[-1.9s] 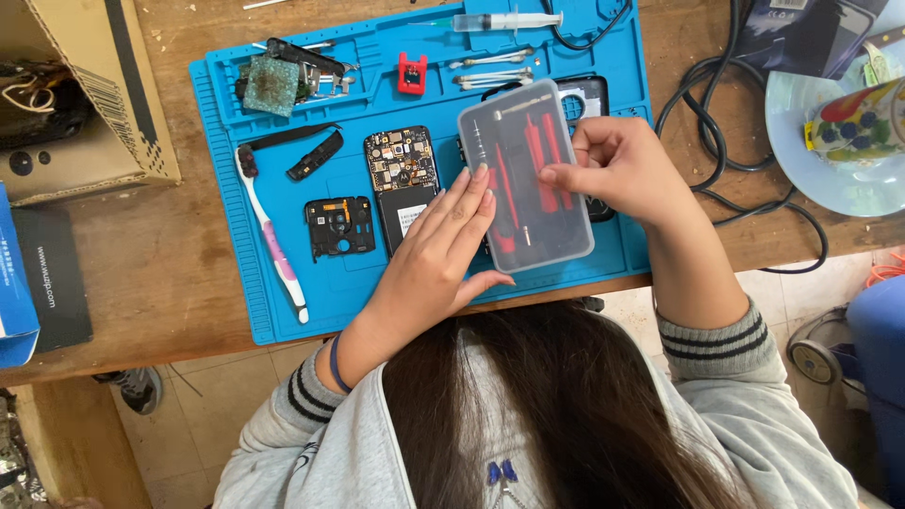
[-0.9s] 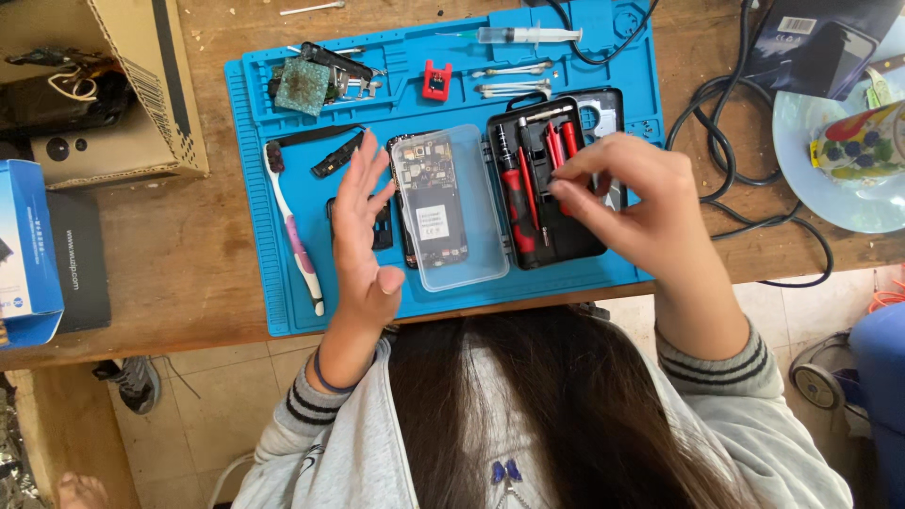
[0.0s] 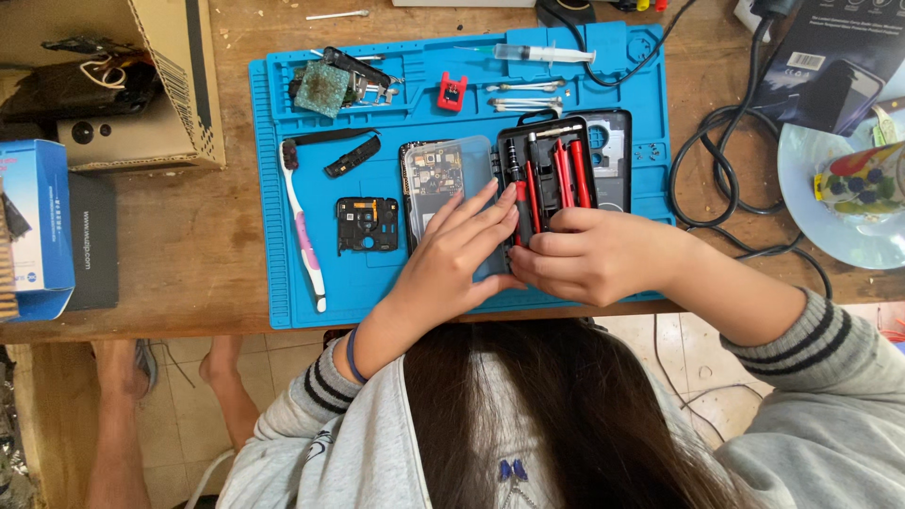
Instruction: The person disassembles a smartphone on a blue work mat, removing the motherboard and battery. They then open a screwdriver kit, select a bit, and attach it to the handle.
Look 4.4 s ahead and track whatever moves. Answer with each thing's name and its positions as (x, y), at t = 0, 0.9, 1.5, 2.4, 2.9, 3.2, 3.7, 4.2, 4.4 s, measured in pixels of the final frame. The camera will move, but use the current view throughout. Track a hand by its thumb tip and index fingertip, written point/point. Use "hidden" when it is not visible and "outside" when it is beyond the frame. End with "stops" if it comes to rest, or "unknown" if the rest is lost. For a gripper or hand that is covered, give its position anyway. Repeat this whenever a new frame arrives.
screwdriver kit case with clear lids: (540, 191) (550, 196) (549, 194) (550, 198) (548, 189) (544, 186) (505, 193) (448, 198) (436, 199)
red and black screwdriver handle: (518, 194) (667, 220) (628, 207) (673, 228) (682, 233) (680, 232) (659, 234) (647, 233) (644, 235)
left hand: (524, 283)/(521, 215) (422, 215)/(412, 192) (422, 255)/(455, 202) (586, 308)/(603, 197) (618, 275)/(604, 208) (573, 271)/(566, 213) (498, 244)/(504, 206) (409, 233)/(397, 195) (409, 231)/(364, 179)
right hand: (527, 281)/(519, 272) (654, 261)/(695, 272) (612, 254)/(648, 260) (655, 276)/(684, 278) (660, 279)/(689, 279) (654, 277)/(683, 279) (634, 274)/(662, 278) (620, 269)/(645, 278) (620, 268)/(644, 277)

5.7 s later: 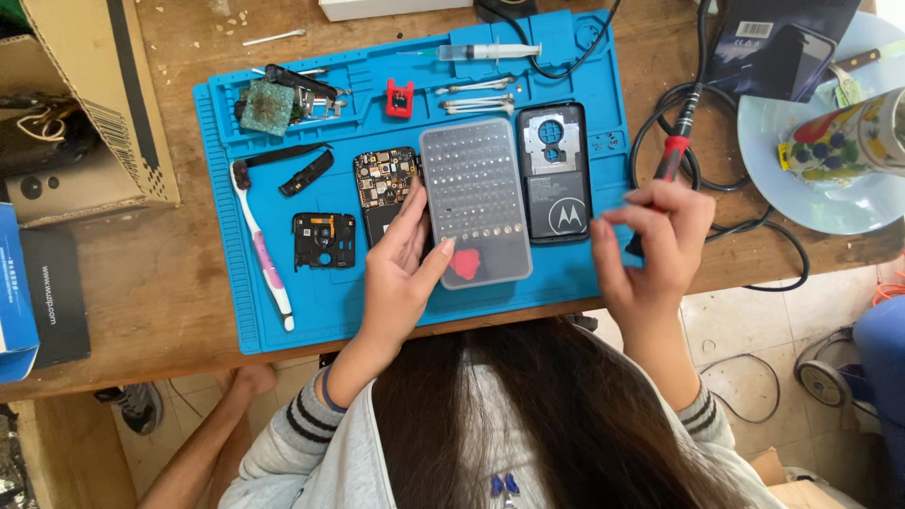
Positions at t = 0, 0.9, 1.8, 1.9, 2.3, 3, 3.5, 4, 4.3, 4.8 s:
screwdriver kit case with clear lids: (475, 202) (482, 200) (487, 200) (487, 203) (487, 203) (494, 200) (476, 201) stops
red and black screwdriver handle: (665, 173) (374, 262) (397, 231) (399, 231) (397, 228) (401, 232) (309, 241) (315, 234) (315, 236) (315, 244)
left hand: (458, 244)/(425, 186) (338, 215)/(388, 247) (377, 226)/(415, 251) (387, 230)/(417, 252) (387, 231)/(416, 249) (390, 234)/(418, 258) (270, 213)/(329, 227) (297, 225)/(334, 234) (301, 231)/(334, 239) (297, 241)/(328, 250)
right hand: (601, 220)/(607, 218) (514, 171)/(537, 200) (490, 184)/(522, 199) (487, 183)/(516, 202) (501, 190)/(526, 221) (511, 182)/(536, 210) (492, 162)/(474, 147) (484, 179)/(470, 182) (482, 180)/(465, 172) (476, 168)/(464, 172)

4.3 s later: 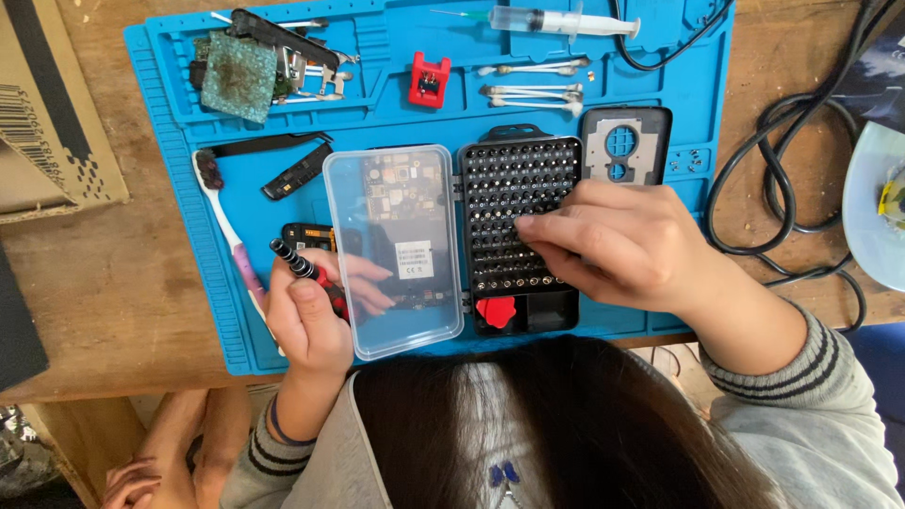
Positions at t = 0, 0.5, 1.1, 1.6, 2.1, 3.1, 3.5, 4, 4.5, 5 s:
screwdriver kit case with clear lids: (518, 230) (518, 230) (518, 230) (513, 247) (518, 232) (516, 236) (577, 267) (561, 250) (257, 271) (116, 323)
red and black screwdriver handle: (317, 280) (315, 279) (319, 285) (335, 323) (498, 307) (444, 281) (478, 354) (457, 331) (167, 400) (99, 417)
left hand: (301, 285)/(339, 274) (295, 286)/(331, 279) (308, 297)/(345, 286) (312, 332)/(357, 304) (501, 315)/(527, 266) (501, 319)/(454, 224) (535, 378)/(530, 294) (517, 361)/(488, 257) (226, 407)/(165, 332) (127, 405)/(90, 375)
right hand: (540, 231)/(521, 227) (541, 232)/(524, 238) (522, 237)/(505, 216) (520, 228)/(522, 236) (732, 139)/(779, 122) (536, 228)/(582, 113) (646, 240)/(648, 183) (627, 203)/(675, 201) (277, 181)/(359, 224) (61, 257)/(170, 264)

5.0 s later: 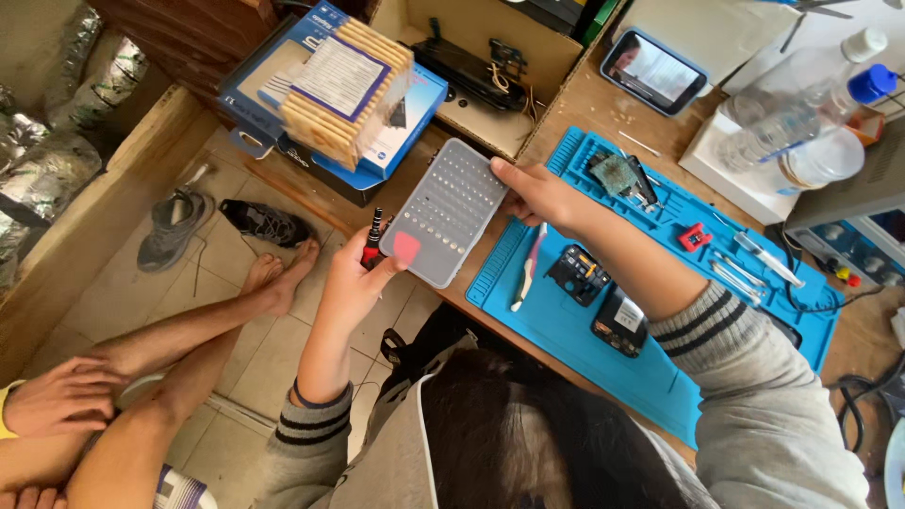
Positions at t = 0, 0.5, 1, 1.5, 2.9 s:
red and black screwdriver handle: (371, 249) (371, 242) (522, 269) (638, 317) (633, 304)
small metal screwdriver bit: hidden hidden hidden (700, 274) (680, 287)
left hand: (408, 255)/(389, 224) (401, 239)/(383, 219) (530, 262)/(541, 267) (655, 307)/(667, 310) (643, 299)/(659, 310)
right hand: (493, 165)/(508, 209) (487, 170)/(487, 188) (635, 201)/(669, 139) (713, 262)/(729, 207) (685, 278)/(712, 233)

